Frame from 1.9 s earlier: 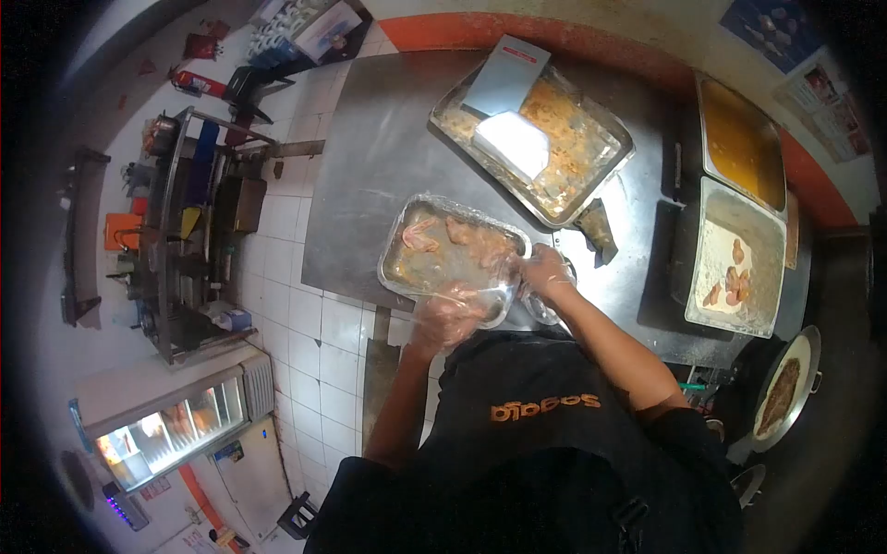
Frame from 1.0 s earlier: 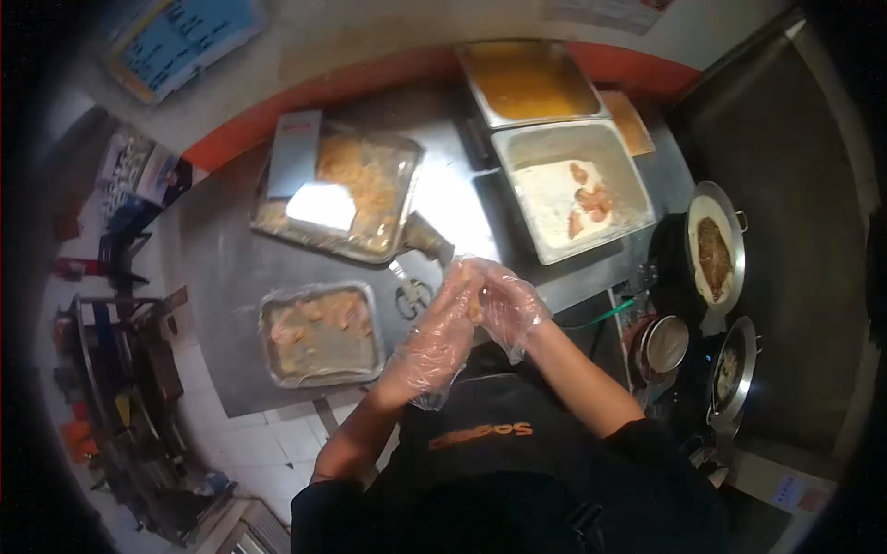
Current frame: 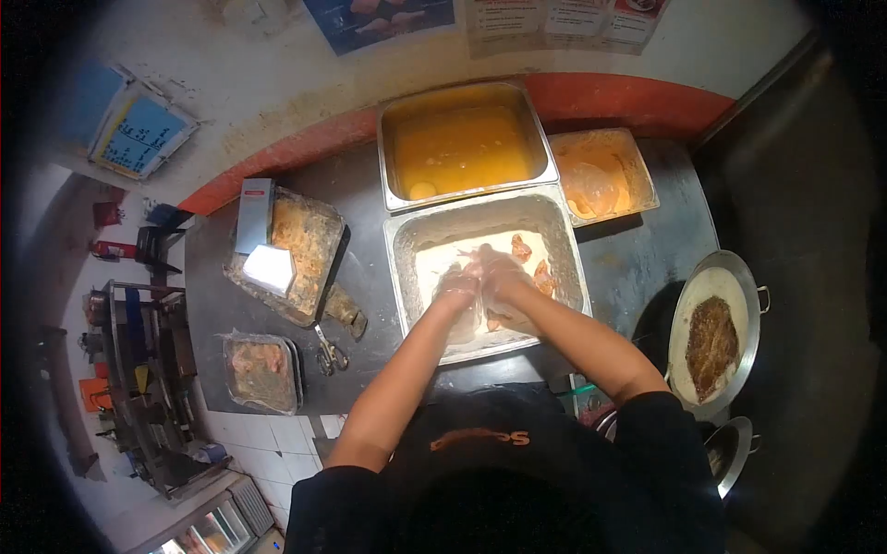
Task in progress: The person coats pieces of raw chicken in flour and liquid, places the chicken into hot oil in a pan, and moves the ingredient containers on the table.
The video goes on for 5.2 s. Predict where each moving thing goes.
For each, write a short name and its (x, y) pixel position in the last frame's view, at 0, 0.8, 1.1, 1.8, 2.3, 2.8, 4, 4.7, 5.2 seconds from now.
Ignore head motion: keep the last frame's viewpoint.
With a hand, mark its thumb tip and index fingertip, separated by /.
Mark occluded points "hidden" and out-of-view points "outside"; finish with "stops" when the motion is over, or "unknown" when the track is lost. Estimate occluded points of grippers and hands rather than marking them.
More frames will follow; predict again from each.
left hand: (480, 285)/(468, 265) (495, 333)/(485, 315) (496, 283)/(479, 263) (481, 301)/(475, 294) (492, 262)/(469, 232) (475, 287)/(469, 285) (481, 258)/(477, 256) (475, 278)/(477, 274) (473, 274)/(472, 269)
right hand: (486, 279)/(482, 260) (519, 312)/(526, 286) (511, 272)/(519, 253) (514, 309)/(515, 287) (491, 252)/(507, 227) (495, 296)/(501, 281) (484, 291)/(488, 274) (519, 272)/(525, 257) (489, 290)/(500, 271)

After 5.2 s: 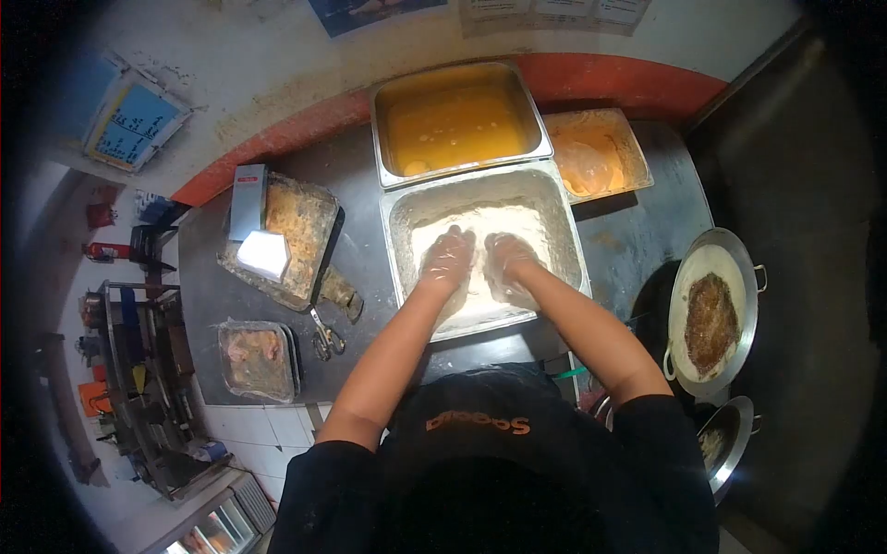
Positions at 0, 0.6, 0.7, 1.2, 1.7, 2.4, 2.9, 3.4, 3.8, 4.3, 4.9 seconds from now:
left hand: (469, 248)/(469, 244) (461, 271)/(457, 251) (467, 267)/(464, 252) (469, 254)/(472, 246) (493, 282)/(471, 255) (459, 254)/(460, 246) (457, 238)/(454, 225) (488, 255)/(475, 231) (467, 241)/(463, 231) (480, 250)/(480, 233) (457, 236)/(456, 224)
right hand: (486, 266)/(496, 247) (482, 291)/(481, 277) (491, 278)/(489, 266) (504, 273)/(507, 268) (498, 289)/(497, 287) (499, 271)/(499, 259) (506, 229)/(511, 212) (493, 255)/(488, 234) (516, 240)/(517, 222) (502, 242)/(502, 226) (531, 234)/(533, 227)

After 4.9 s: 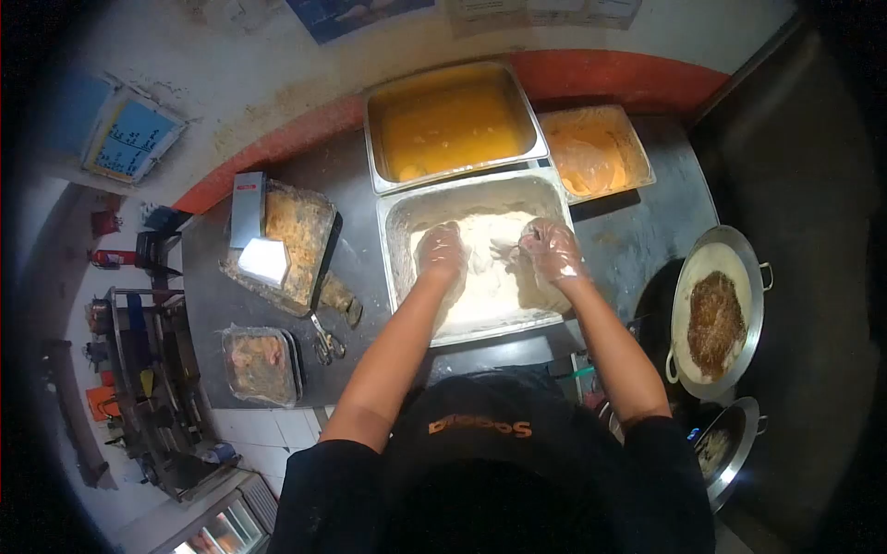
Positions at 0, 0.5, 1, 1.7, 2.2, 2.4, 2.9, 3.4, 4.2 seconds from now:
raw chicken piece: hidden hidden hidden (465, 246) (464, 236) (459, 218) (447, 128) (447, 132) (424, 131)
bunch of raw chicken pieces: (513, 249) (531, 244) (534, 244) (512, 244) (517, 240) (529, 215) (466, 133) (468, 129) (473, 116)
left hand: (453, 241)/(452, 228) (471, 247)/(471, 238) (469, 251)/(467, 249) (476, 253)/(472, 254) (459, 244)/(449, 240) (451, 220)/(440, 214) (436, 130)/(433, 129) (450, 133)/(440, 131) (418, 148)/(410, 139)
right hand: (527, 238)/(529, 230) (549, 241)/(554, 236) (550, 244)/(554, 235) (505, 247)/(514, 253) (523, 240)/(530, 236) (542, 203)/(545, 200) (479, 130)/(486, 124) (485, 129)/(490, 121) (504, 127)/(505, 134)

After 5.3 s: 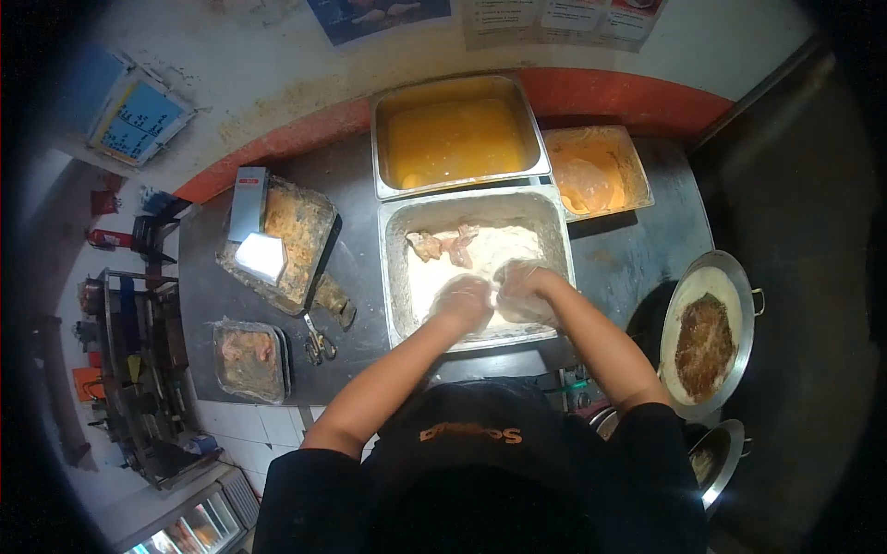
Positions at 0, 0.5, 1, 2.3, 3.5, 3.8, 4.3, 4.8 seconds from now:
bunch of raw chicken pieces: hidden hidden hidden (501, 258) (522, 242) (525, 243) (535, 245) (543, 245)
left hand: (485, 298)/(480, 291) (447, 296)/(442, 276) (444, 297)/(443, 275) (444, 252)/(448, 249) (488, 280)/(489, 279) (498, 287)/(492, 284) (538, 304)/(541, 299) (520, 309)/(511, 306)
right hand: (506, 288)/(504, 281) (496, 255)/(506, 238) (490, 251)/(502, 239) (496, 262)/(498, 246) (530, 244)/(535, 233) (541, 242)/(548, 236) (546, 245)/(548, 243) (550, 249)/(549, 244)

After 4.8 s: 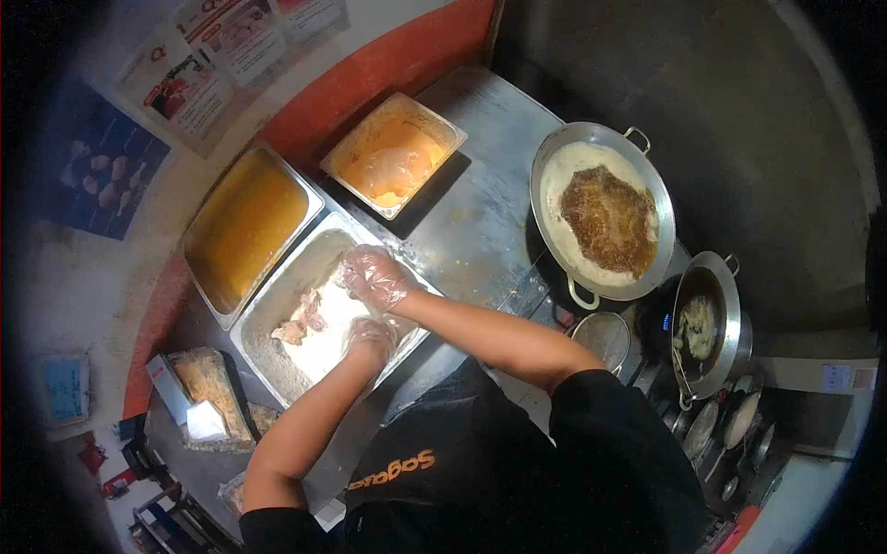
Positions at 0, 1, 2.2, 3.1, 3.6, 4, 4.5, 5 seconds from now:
bunch of raw chicken pieces: (345, 277) (330, 312) (263, 232) (233, 213) (307, 334) (340, 330) hidden hidden
raw chicken piece: hidden (315, 324) (240, 256) (218, 266) (312, 365) (347, 346) hidden hidden
left hand: (390, 330)/(385, 331) (322, 323)/(316, 317) (237, 259)/(238, 253) (210, 262)/(212, 253) (313, 373)/(311, 356) (340, 360)/(343, 357) (327, 357)/(330, 357) (306, 330)/(287, 331)
right hand: (352, 276)/(351, 270) (325, 310)/(330, 307) (256, 228)/(265, 221) (229, 204)/(240, 207) (304, 321)/(304, 311) (369, 354)/(370, 342) (358, 311)/(358, 310) (310, 304)/(315, 289)

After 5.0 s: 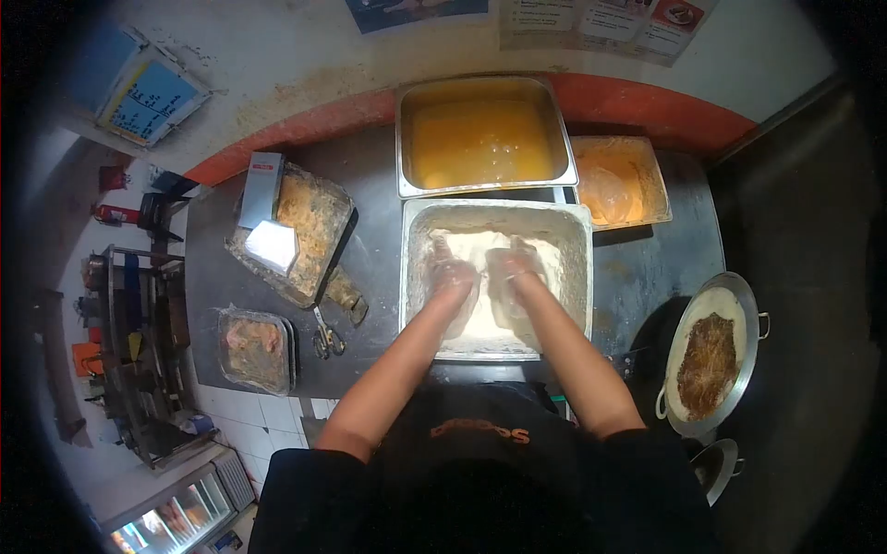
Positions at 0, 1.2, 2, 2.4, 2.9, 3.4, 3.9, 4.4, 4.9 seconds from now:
left hand: (461, 257)/(439, 242) (491, 238)/(490, 237) (481, 270)/(468, 243) (496, 262)/(490, 249) (481, 278)/(469, 264) (487, 269)/(479, 250) (501, 285)/(497, 274) (492, 262)/(474, 238) (474, 273)/(466, 248)
right hand: (499, 245)/(505, 236) (476, 242)/(495, 235) (502, 284)/(511, 255) (479, 268)/(485, 257) (500, 272)/(509, 257) (503, 258)/(511, 239) (477, 297)/(480, 292) (505, 254)/(529, 248) (494, 267)/(514, 252)

